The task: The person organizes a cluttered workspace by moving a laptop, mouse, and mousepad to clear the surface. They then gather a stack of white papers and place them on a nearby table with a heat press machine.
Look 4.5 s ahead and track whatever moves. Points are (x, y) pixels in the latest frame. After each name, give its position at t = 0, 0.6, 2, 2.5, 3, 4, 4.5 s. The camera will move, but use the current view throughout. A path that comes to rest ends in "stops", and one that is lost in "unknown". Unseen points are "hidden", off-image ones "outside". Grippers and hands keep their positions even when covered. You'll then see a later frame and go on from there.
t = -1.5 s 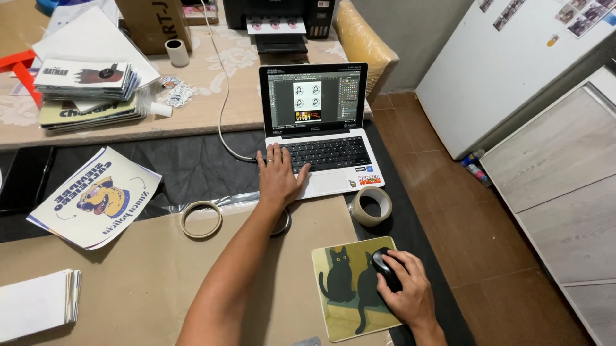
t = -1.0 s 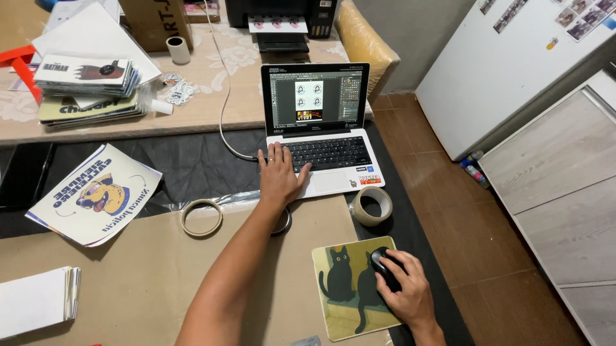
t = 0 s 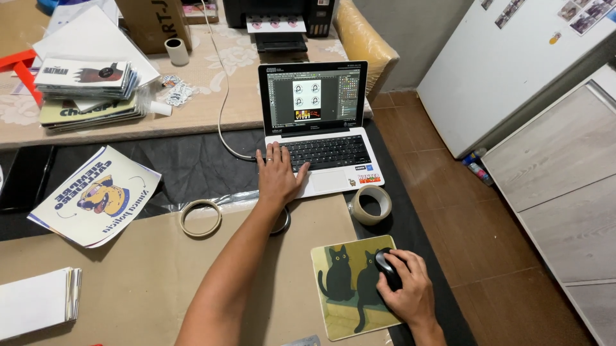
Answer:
thin dark tape roll: (278, 219) (278, 219) (278, 219) (278, 219) (278, 219) (268, 221) (197, 217)

